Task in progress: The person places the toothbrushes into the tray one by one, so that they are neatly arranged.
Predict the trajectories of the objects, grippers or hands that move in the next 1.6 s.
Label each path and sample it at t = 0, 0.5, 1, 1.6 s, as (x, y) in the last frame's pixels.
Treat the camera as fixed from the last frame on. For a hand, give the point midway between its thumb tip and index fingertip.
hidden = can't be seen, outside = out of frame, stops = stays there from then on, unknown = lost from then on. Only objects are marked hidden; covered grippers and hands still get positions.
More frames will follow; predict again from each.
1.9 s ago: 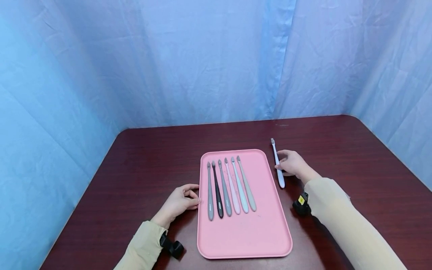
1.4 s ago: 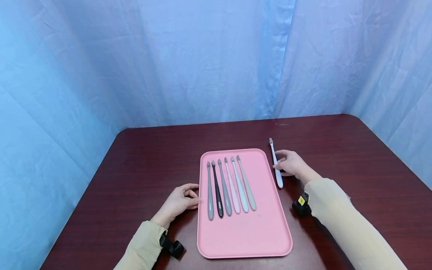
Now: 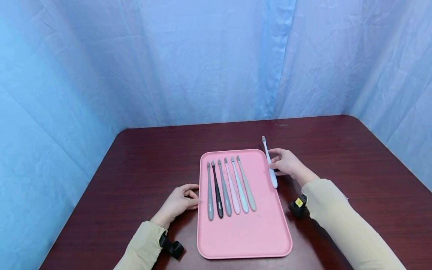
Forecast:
light blue toothbrush: (269, 162) (262, 162) (256, 167) (252, 171)
right hand: (271, 157) (263, 158) (257, 161) (253, 166)

